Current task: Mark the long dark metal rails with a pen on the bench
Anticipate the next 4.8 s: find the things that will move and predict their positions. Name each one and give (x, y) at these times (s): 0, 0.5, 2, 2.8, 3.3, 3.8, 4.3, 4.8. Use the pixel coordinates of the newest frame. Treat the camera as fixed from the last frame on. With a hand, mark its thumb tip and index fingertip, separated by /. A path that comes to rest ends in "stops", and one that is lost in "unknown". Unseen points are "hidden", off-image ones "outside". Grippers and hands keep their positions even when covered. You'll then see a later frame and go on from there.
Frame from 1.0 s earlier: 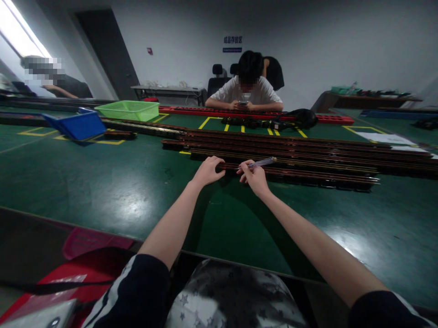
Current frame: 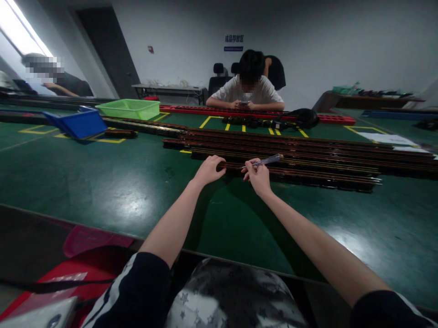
long dark metal rail: (287, 176) (287, 176) (276, 174) (275, 175) (275, 175) (275, 175) (273, 174) (268, 171)
left hand: (225, 169)/(226, 164) (224, 169)/(226, 164) (216, 166)/(227, 160) (225, 168)/(227, 161) (227, 168)/(227, 161) (227, 168)/(226, 161) (225, 167)/(229, 161) (219, 166)/(229, 160)

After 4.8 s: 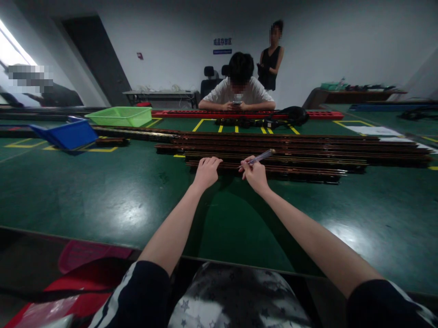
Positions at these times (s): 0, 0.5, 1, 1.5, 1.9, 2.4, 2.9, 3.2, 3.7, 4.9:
long dark metal rail: (262, 170) (258, 170) (258, 170) (258, 171) (258, 171) (257, 171) (250, 170) (246, 169) stops
left hand: (214, 168)/(224, 162) (211, 169)/(222, 161) (221, 170)/(223, 162) (225, 171)/(221, 163) (223, 169)/(221, 164) (222, 169)/(224, 162) (214, 169)/(225, 162) (212, 169)/(223, 162) (211, 169)/(223, 163) (223, 169)/(223, 162)

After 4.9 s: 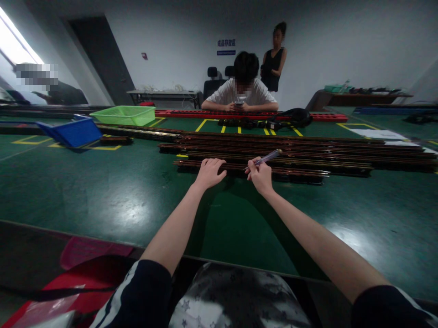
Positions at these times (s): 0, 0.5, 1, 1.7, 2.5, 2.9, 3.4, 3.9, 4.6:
long dark metal rail: (248, 170) (247, 171) (245, 170) (238, 170) (235, 169) stops
left hand: (225, 170)/(226, 163) (229, 170)/(224, 163) (225, 169)/(226, 163) (219, 169)/(227, 163) (215, 169)/(224, 163) (215, 169)/(224, 163) (217, 169)/(226, 163) (228, 171)/(227, 164) (228, 170)/(224, 164)

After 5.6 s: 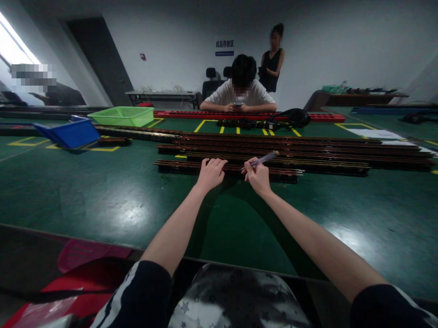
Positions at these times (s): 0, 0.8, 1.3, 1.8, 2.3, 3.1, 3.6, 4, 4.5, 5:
long dark metal rail: (227, 169) (222, 168) (220, 169) (220, 169) (220, 169) (219, 168) (219, 168) (219, 168) (218, 168) (214, 168)

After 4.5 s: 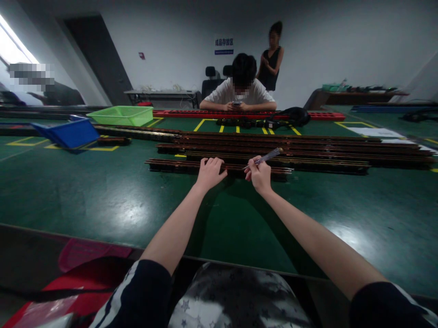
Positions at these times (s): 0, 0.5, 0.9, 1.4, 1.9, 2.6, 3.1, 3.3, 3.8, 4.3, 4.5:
long dark metal rail: (218, 168) (213, 167) (209, 167) (209, 167) (207, 166) (208, 167) (207, 167) (206, 167) (204, 166) (200, 165) (199, 166)
left hand: (226, 170)/(224, 165) (222, 169)/(228, 163) (219, 169)/(228, 163) (217, 169)/(227, 164) (216, 169)/(225, 164) (220, 169)/(225, 164) (230, 172)/(226, 164) (229, 171)/(224, 164) (226, 170)/(228, 163) (222, 169)/(229, 163) (220, 169)/(228, 163)

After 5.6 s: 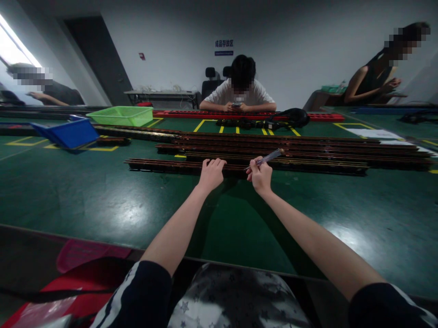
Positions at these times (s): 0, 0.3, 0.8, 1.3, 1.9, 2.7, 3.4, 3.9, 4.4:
long dark metal rail: (196, 166) (196, 166) (196, 166) (196, 166) (194, 166) (192, 166) (187, 166) stops
left hand: (218, 170)/(227, 164) (218, 170)/(227, 164) (218, 170)/(227, 164) (219, 169)/(226, 165) (230, 172)/(224, 166) (226, 170)/(225, 164) (222, 169)/(227, 164) stops

